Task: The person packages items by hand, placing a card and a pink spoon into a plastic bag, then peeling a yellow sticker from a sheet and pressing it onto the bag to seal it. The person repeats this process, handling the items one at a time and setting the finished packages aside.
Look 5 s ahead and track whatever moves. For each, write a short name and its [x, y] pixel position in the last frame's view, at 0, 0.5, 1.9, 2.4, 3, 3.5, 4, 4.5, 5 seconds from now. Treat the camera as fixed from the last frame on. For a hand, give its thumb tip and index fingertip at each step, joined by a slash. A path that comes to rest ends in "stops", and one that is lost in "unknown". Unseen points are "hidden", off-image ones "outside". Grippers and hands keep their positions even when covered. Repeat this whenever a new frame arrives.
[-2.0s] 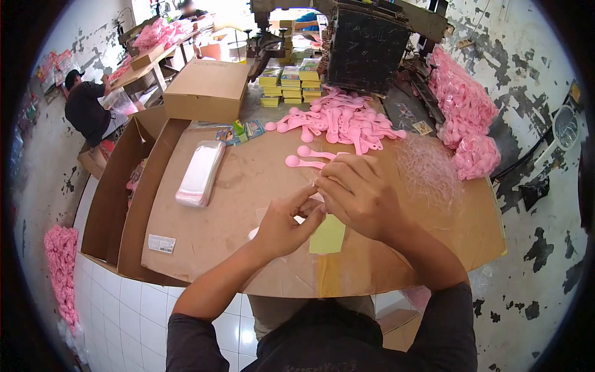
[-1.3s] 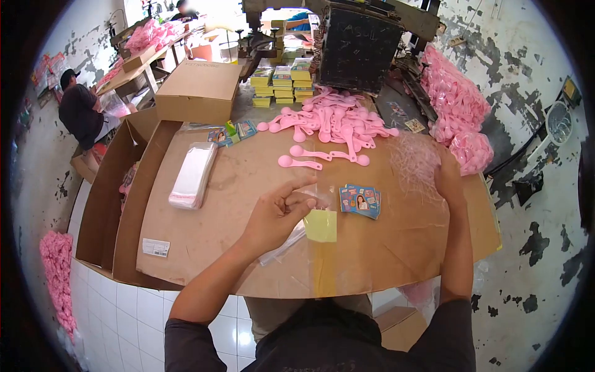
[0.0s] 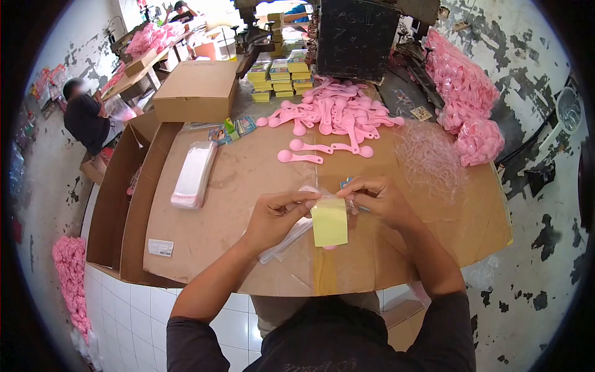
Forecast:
clear plastic bag: hidden [288, 239] [295, 223] [294, 216] [299, 230] [305, 224] [300, 228] [308, 233] [307, 226]
blue picture card with yellow back: [348, 184] [348, 184] [359, 194] [352, 188] [337, 195] [345, 185] [346, 188] [328, 215] [303, 226]
left hand: [310, 205]/[317, 196] [315, 206]/[320, 198] [302, 207]/[297, 190] [303, 197]/[301, 188] [317, 213]/[321, 207] [317, 207]/[320, 207] [317, 206]/[318, 208] [324, 220]/[323, 214] [314, 203]/[316, 199]
right hand: [349, 197]/[339, 194] [348, 202]/[340, 198] [373, 192]/[372, 183] [365, 186]/[362, 175] [361, 189]/[354, 177] [370, 181]/[366, 168] [371, 186]/[366, 173] [347, 208]/[336, 197] [335, 167]/[329, 155]

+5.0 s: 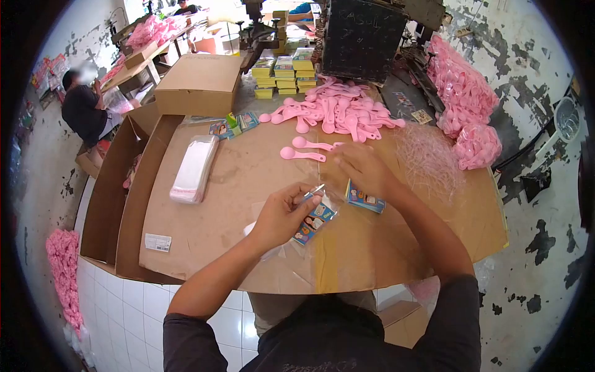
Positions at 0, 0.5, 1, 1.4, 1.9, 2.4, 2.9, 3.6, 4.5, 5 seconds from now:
clear plastic bag: [311, 223] [306, 212] [310, 227] [312, 230] [331, 211] [323, 227] [322, 234] [325, 223] [334, 215] [334, 218]
blue picture card with yellow back: [313, 221] [306, 211] [311, 227] [314, 232] [332, 211] [323, 227] [323, 234] [325, 224] [334, 215] [334, 218]
pink plastic spoon: [312, 144] [339, 159] [339, 192] [310, 231] [335, 205] [321, 252] [312, 257] [328, 245] [334, 238] [333, 240]
left hand: [319, 200]/[321, 197] [310, 192]/[312, 185] [318, 201]/[323, 198] [321, 202]/[328, 199] [312, 210]/[322, 188] [322, 203]/[326, 187] [324, 213]/[327, 193] [318, 199]/[320, 186] [316, 198]/[319, 193] [312, 205]/[318, 197]
right hand: [340, 165]/[334, 154] [362, 149]/[356, 147] [364, 174]/[358, 173] [339, 192]/[329, 184] [345, 191]/[340, 181] [340, 179]/[339, 170] [338, 186]/[342, 173] [389, 178]/[387, 159] [350, 196]/[344, 193] [355, 199]/[348, 196]

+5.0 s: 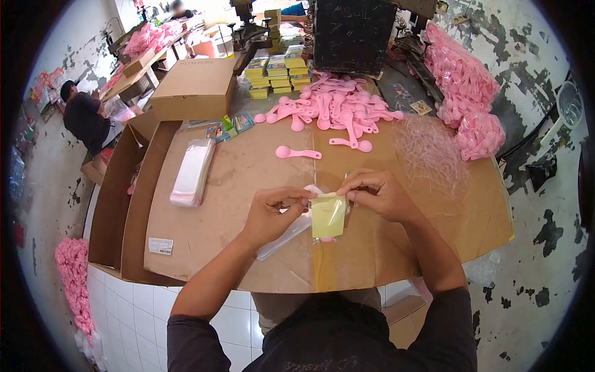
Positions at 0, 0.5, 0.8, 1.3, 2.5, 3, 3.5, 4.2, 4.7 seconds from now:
clear plastic bag: [328, 216] [329, 216] [326, 211] [189, 121] hidden hidden hidden hidden hidden
blue picture card with yellow back: [328, 216] [329, 215] [326, 210] [185, 122] hidden hidden hidden hidden hidden
pink plastic spoon: [327, 239] [327, 240] [327, 235] [213, 115] hidden hidden hidden hidden hidden
clear plastic bag: hidden hidden hidden [285, 223] [294, 215] [303, 215] [298, 223] [298, 206] [294, 208]
blue picture card with yellow back: [361, 192] [361, 192] [361, 192] [361, 192] [348, 189] [346, 181] [339, 197] [294, 209] [292, 209]
pink plastic spoon: [297, 153] [297, 153] [297, 153] [297, 153] [297, 153] [297, 153] [297, 153] [297, 153] [332, 162]
left hand: [305, 203]/[311, 195] [310, 197]/[313, 190] [305, 192]/[310, 181] [183, 149]/[186, 137] [298, 192]/[297, 182] [309, 198]/[307, 182] [310, 201]/[310, 184] [295, 184]/[292, 168] [294, 185]/[294, 171]
right hand: [348, 196]/[341, 193] [345, 201]/[337, 186] [339, 212]/[331, 190] [373, 176]/[366, 156] [358, 193]/[352, 185] [358, 187]/[355, 165] [355, 198]/[345, 178] [311, 158]/[309, 152] [342, 151]/[338, 153]

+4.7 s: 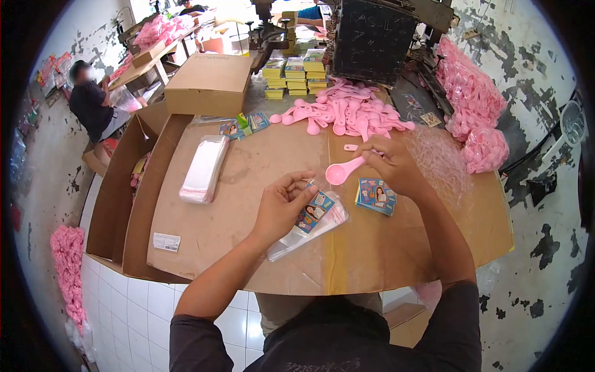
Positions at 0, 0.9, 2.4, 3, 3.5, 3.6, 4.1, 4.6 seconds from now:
clear plastic bag: [313, 211] [324, 233] [334, 222] [330, 212] [346, 206] stops
blue picture card with yellow back: [313, 211] [325, 235] [334, 223] [330, 212] [346, 206] stops
pink plastic spoon: [349, 167] [323, 233] [318, 244] [330, 237] [337, 232] stops
left hand: [313, 188]/[313, 174] [329, 208]/[336, 195] [335, 198]/[335, 174] [327, 191]/[328, 173] [341, 180]/[343, 171] [338, 184]/[340, 176] [330, 193]/[330, 186] [325, 193]/[330, 186]
right hand: [363, 158]/[358, 159] [337, 213]/[328, 204] [352, 182]/[353, 169] [429, 165]/[426, 166] [391, 187]/[387, 169] [361, 201]/[355, 186] [358, 188]/[351, 185] [363, 192]/[354, 187]

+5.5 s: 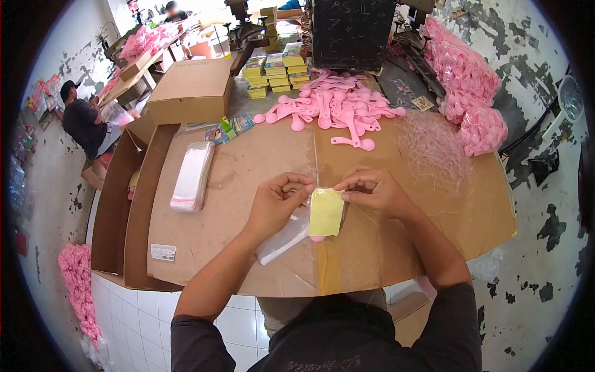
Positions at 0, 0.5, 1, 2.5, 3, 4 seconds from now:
clear plastic bag: [325, 213] [326, 209] [290, 204] hidden hidden hidden
blue picture card with yellow back: [325, 212] [326, 208] [289, 200] hidden hidden hidden
pink plastic spoon: [318, 237] [319, 233] [291, 235] hidden hidden hidden
blue picture card with yellow back: [367, 187] [367, 187] [367, 187] [367, 187] [367, 186] [343, 170]
left hand: [311, 189]/[311, 182] [310, 187]/[311, 179] [279, 203]/[279, 191] [312, 196]/[302, 166] [305, 208]/[297, 189] [310, 191]/[305, 175]
right hand: [344, 196]/[336, 189] [339, 207]/[329, 181] [387, 243]/[375, 213] unknown

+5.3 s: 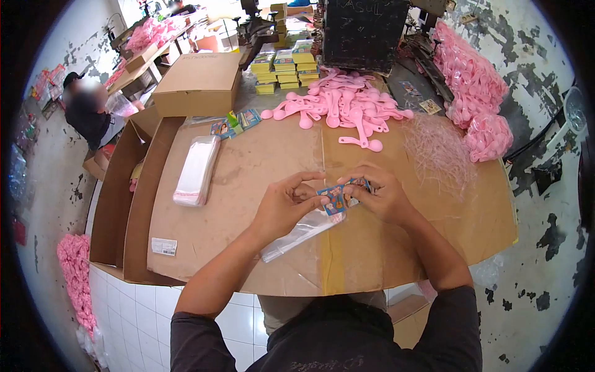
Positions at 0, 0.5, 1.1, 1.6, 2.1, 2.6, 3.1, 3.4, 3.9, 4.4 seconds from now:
clear plastic bag: [311, 214] [315, 213] [316, 204] [311, 214] [312, 213] [313, 218] [321, 231] [312, 236] [325, 196] [320, 230]
blue picture card with yellow back: [342, 195] [318, 207] [314, 208] [312, 213] [312, 213] [314, 217] [323, 233] [312, 242] [326, 197] [321, 234]
pink plastic spoon: [361, 142] [361, 142] [361, 142] [357, 163] [356, 176] [354, 189] [329, 225] [314, 232] [331, 189] hidden
left hand: [323, 202]/[323, 179] [322, 198]/[320, 175] [321, 196]/[320, 173] [318, 188]/[320, 180] [319, 188]/[322, 179] [322, 193]/[325, 187] [333, 209]/[340, 202] [324, 212]/[337, 204] [325, 208]/[332, 179] [323, 207]/[323, 183]
right hand: [347, 191]/[342, 181] [337, 203]/[331, 186] [359, 149]/[362, 133] [349, 144]/[347, 133] [363, 180]/[357, 178] [361, 191]/[354, 183] [343, 206]/[322, 178] [340, 215]/[325, 205] [343, 182]/[342, 173] [330, 194]/[330, 184]

